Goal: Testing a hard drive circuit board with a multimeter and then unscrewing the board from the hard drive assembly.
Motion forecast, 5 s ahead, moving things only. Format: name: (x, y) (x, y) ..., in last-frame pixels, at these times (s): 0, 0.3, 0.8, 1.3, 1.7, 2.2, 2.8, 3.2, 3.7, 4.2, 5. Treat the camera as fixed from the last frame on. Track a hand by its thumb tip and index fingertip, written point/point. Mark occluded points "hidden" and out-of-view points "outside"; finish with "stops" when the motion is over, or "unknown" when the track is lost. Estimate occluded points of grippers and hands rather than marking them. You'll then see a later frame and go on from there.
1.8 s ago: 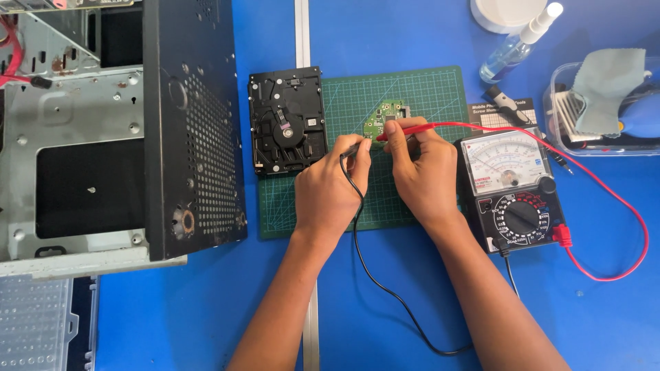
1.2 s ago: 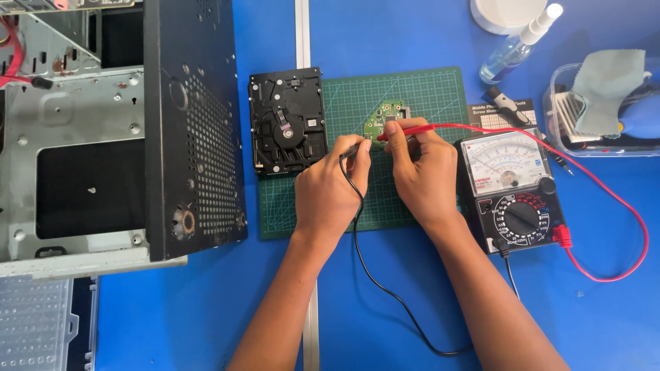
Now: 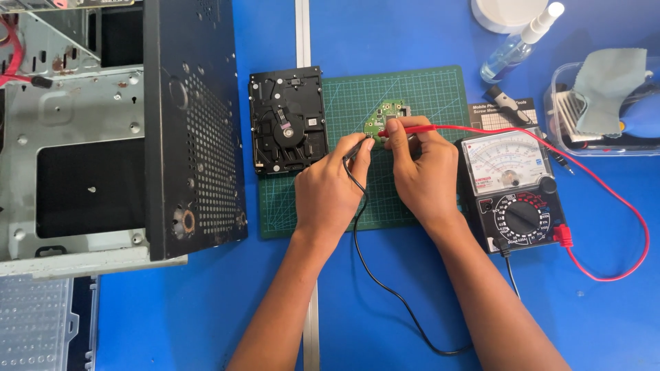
red multimeter probe: (408, 130) (408, 130) (408, 129) (406, 130) (407, 130) (407, 130) (406, 130) (422, 126) stops
right hand: (391, 122)/(386, 126) (392, 122)/(386, 127) (390, 123)/(386, 127) (389, 123)/(384, 125) (391, 123)/(386, 125) (390, 123)/(385, 125) (389, 124)/(386, 126) (412, 113)/(401, 129) (395, 121)/(389, 128) (413, 114)/(401, 128) (407, 117)/(397, 131)

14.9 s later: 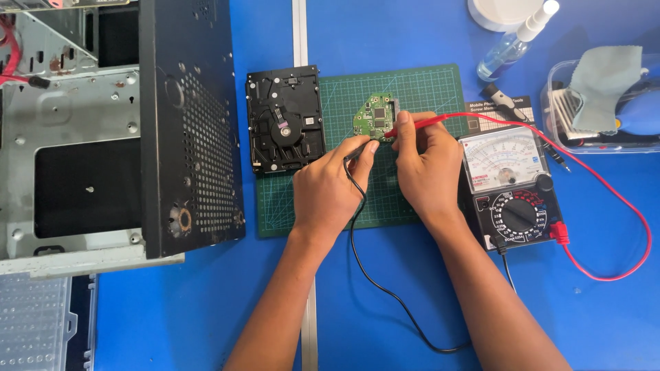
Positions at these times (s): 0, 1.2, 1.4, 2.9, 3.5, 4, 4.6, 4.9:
right hand: (405, 115)/(395, 130) (407, 115)/(396, 131) (407, 115)/(396, 130) (405, 116)/(396, 127) (405, 116)/(397, 127) (420, 113)/(405, 126) stops

